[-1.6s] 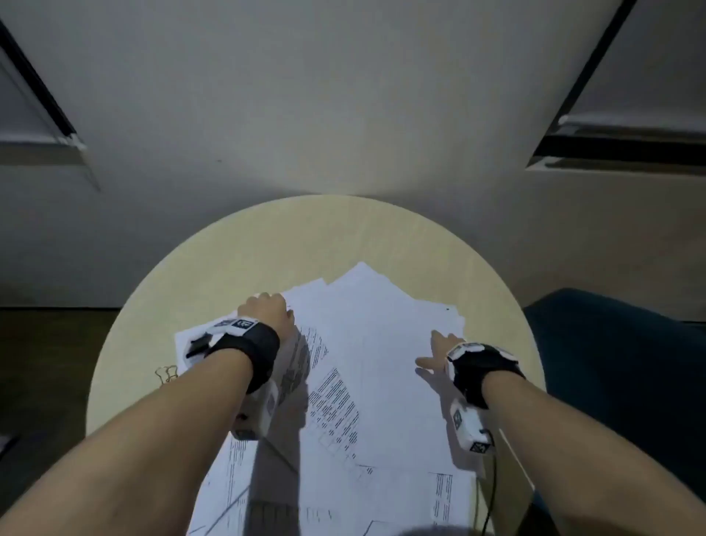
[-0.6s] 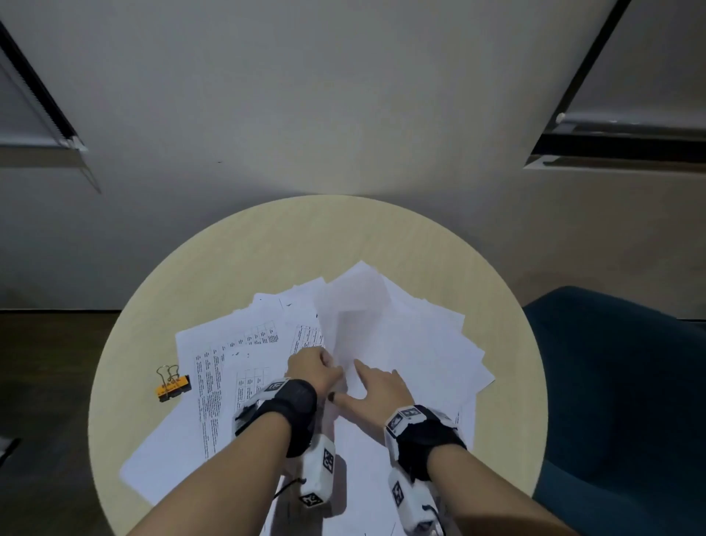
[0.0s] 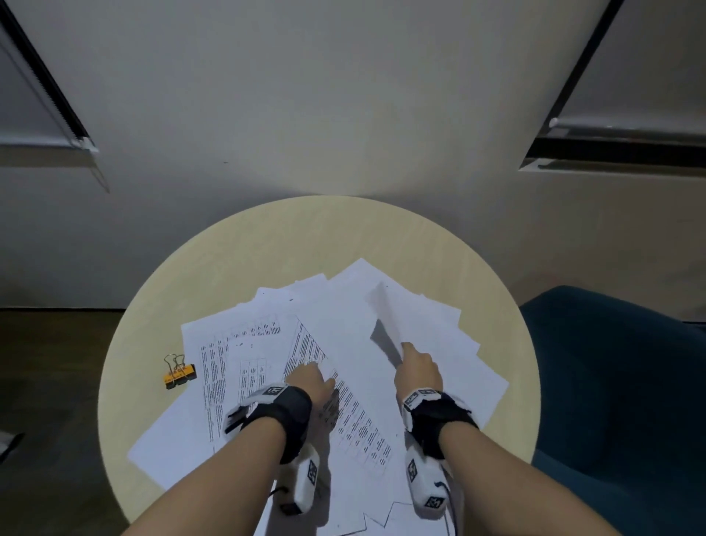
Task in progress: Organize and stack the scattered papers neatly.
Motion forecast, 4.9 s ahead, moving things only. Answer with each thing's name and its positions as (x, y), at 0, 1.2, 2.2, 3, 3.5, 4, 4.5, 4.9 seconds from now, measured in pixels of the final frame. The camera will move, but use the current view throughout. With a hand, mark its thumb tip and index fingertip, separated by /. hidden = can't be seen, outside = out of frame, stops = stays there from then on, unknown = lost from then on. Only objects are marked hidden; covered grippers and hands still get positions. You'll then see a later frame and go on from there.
stack of printed papers: (414, 354) (387, 314) (380, 381) (375, 381) (426, 377) (370, 386) (383, 390) (393, 387)
sheet with printed table: hidden hidden hidden (246, 385) (246, 385) (246, 385) (251, 389) (283, 402)
left hand: (332, 375)/(319, 385) (296, 387)/(290, 390) (331, 391)/(344, 376) (313, 389)/(312, 386) (298, 385)/(300, 390) (332, 383)/(327, 378) (294, 397)/(263, 376) (311, 421)/(315, 423)
right hand: (410, 365)/(403, 353) (419, 340)/(451, 348) (427, 401)/(437, 395) (413, 385)/(437, 379) (461, 385)/(467, 374) (407, 391)/(409, 376) (421, 388)/(420, 387) (428, 384)/(431, 383)

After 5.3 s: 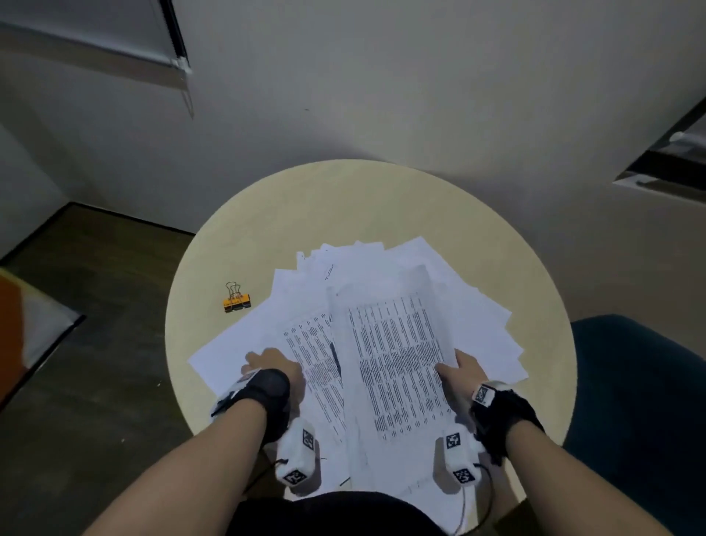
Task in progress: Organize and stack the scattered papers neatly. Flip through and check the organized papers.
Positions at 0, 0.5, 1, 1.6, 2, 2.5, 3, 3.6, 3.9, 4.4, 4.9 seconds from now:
stack of printed papers: (397, 370) (334, 370) (385, 269) (391, 253) (409, 255) (398, 303) (397, 292) (294, 346) (298, 342) (303, 342) (283, 334)
sheet with printed table: hidden hidden hidden hidden hidden hidden hidden (408, 336) (412, 333) (405, 359) (394, 308)
left hand: (293, 375)/(274, 369) (286, 353)/(266, 353) (349, 275)/(329, 260) (343, 255)/(337, 242) (345, 235)/(342, 228) (351, 266)/(358, 262) (356, 285)/(356, 271) (257, 349)/(254, 356) (259, 341)/(255, 349) (260, 343)/(260, 354) (240, 342)/(237, 351)
right hand: (440, 364)/(438, 363) (360, 357)/(387, 339) (427, 289)/(428, 281) (432, 266)/(436, 263) (460, 278)/(471, 272) (448, 299)/(449, 287) (433, 304)/(435, 299) (389, 361)/(421, 326) (394, 359)/(428, 341) (370, 417)/(403, 364) (438, 345)/(434, 352)

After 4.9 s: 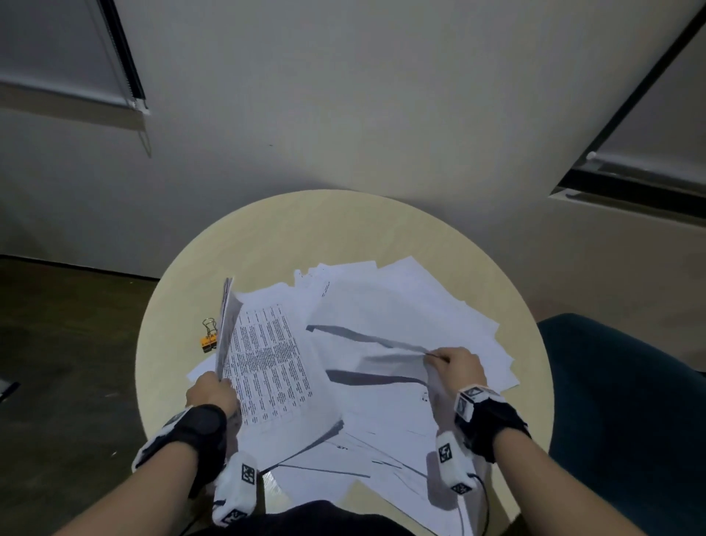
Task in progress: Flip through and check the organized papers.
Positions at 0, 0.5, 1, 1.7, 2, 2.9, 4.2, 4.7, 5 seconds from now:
stack of printed papers: (270, 367) (295, 374) (324, 381) (313, 361) (300, 355) (309, 366) (359, 267) (362, 286) (371, 289)
sheet with printed table: (381, 326) (384, 289) (343, 373) hidden hidden hidden hidden hidden hidden
printed sheets with tables: hidden hidden (426, 349) (411, 358) (403, 338) (363, 376) hidden hidden hidden
left hand: (225, 382)/(221, 392) (277, 389)/(270, 400) (288, 387)/(264, 397) (266, 381)/(267, 390) (256, 390)/(263, 395) (301, 368)/(293, 381) (331, 290)/(326, 281) (309, 287)/(310, 285) (314, 256)/(314, 235)
right hand: (428, 357)/(425, 365) (405, 328)/(392, 337) (388, 353)/(389, 379) (398, 418)/(400, 358) (435, 364)/(437, 381) (386, 409)/(386, 401) (402, 278)/(405, 268) (427, 258)/(489, 211) (448, 277)/(436, 267)

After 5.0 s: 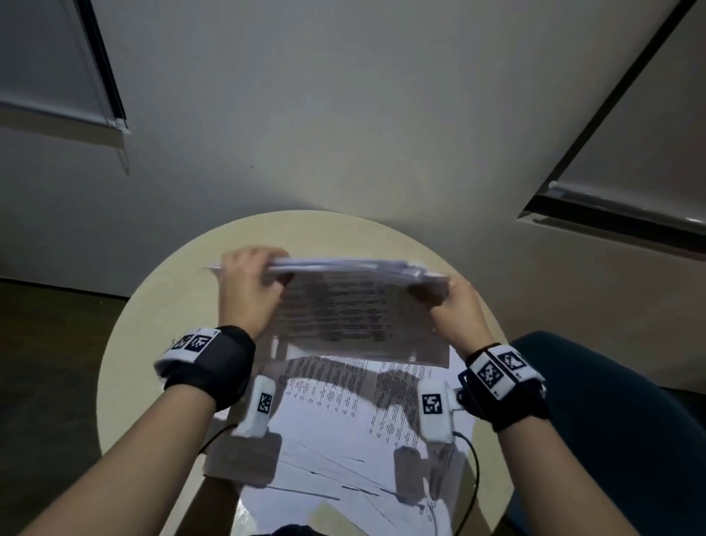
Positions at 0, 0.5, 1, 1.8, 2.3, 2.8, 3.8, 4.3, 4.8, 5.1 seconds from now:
stack of printed papers: (342, 307) (335, 346) (340, 353) (384, 333) (333, 393) (342, 401) (302, 408) (284, 407) (283, 407) (270, 408)
bunch of printed sheets: hidden hidden hidden hidden (416, 372) (416, 372) (395, 385) (410, 360) (460, 328) (357, 395)
left hand: (287, 274)/(287, 254) (276, 354)/(263, 335) (274, 371)/(269, 357) (287, 282)/(268, 254) (281, 396)/(276, 406) (257, 402)/(251, 415) (253, 424)/(237, 422) (242, 413)/(229, 413) (232, 424)/(230, 418) (243, 414)/(240, 417)
right hand: (416, 295)/(404, 286) (405, 385)/(407, 373) (406, 381)/(409, 362) (427, 325)/(422, 330) (358, 398)/(379, 387) (370, 408)/(376, 406) (394, 407)/(438, 404) (436, 377)/(436, 391) (473, 359)/(474, 366) (386, 408)/(401, 399)

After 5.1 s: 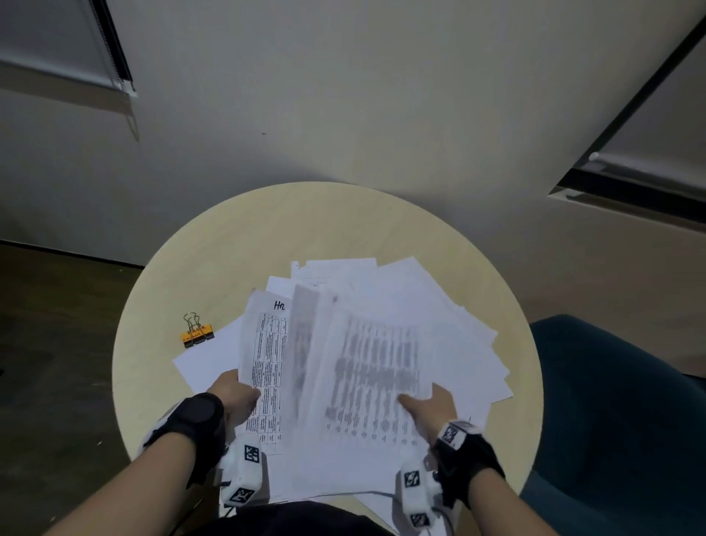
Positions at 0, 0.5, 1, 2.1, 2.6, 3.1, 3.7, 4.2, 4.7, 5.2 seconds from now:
stack of printed papers: (281, 387) (329, 366) (372, 263) (378, 302) (366, 284) (363, 329) (367, 296) (329, 335) (286, 392) (272, 392)
sheet with printed table: hidden hidden (353, 414) (353, 414) (353, 414) (353, 414) (353, 414) (367, 381) (372, 368) (413, 354)
left hand: (254, 392)/(252, 395) (285, 365)/(283, 347) (341, 292)/(335, 271) (351, 292)/(353, 280) (291, 278)/(265, 256) (298, 325)/(291, 305) (344, 281)/(355, 265) (288, 317)/(288, 310) (237, 389)/(235, 390) (217, 392)/(213, 390)
right hand: (399, 392)/(415, 383) (362, 382)/(378, 383) (422, 287)/(421, 291) (419, 272)/(456, 202) (447, 304)/(448, 305) (408, 363)/(421, 355) (438, 277)/(417, 262) (369, 346)/(375, 349) (351, 400)/(404, 372) (443, 367)/(455, 370)

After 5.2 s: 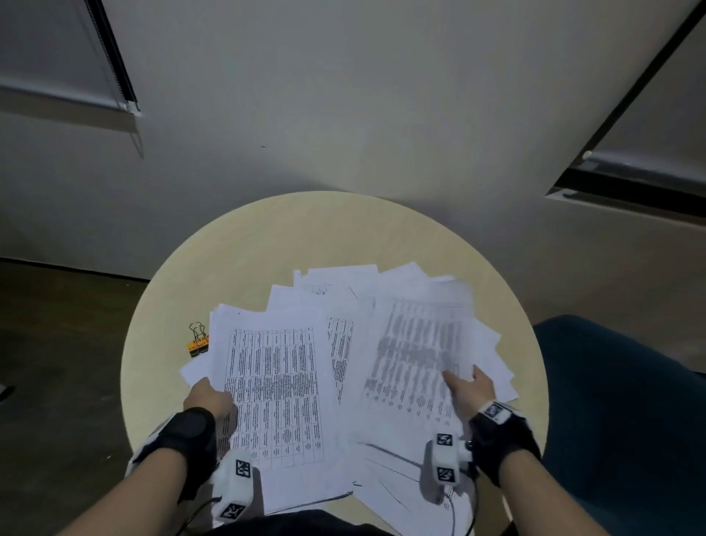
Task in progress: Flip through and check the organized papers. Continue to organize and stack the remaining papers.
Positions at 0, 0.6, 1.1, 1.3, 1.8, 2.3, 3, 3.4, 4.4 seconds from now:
stack of printed papers: (276, 398) (281, 404) (303, 396) (298, 396) (294, 395) (294, 393) (346, 273) (349, 287) (357, 304)
sheet with printed table: (414, 356) (343, 375) (305, 389) hidden hidden hidden hidden hidden hidden
sheet with printed table: hidden hidden (368, 333) (359, 337) (443, 312) (316, 378) hidden hidden hidden
left hand: (222, 399)/(218, 397) (244, 369)/(239, 386) (254, 396)/(239, 394) (246, 397)/(242, 393) (244, 397)/(241, 393) (245, 367)/(246, 379) (304, 293)/(297, 276) (329, 281)/(309, 246) (309, 292)/(317, 296)
right hand: (445, 369)/(457, 372) (375, 382)/(392, 374) (354, 381)/(370, 372) (348, 383)/(351, 391) (456, 333)/(473, 337) (347, 392)/(372, 362) (392, 282)/(394, 288) (391, 278)/(398, 262) (413, 261)/(415, 238)

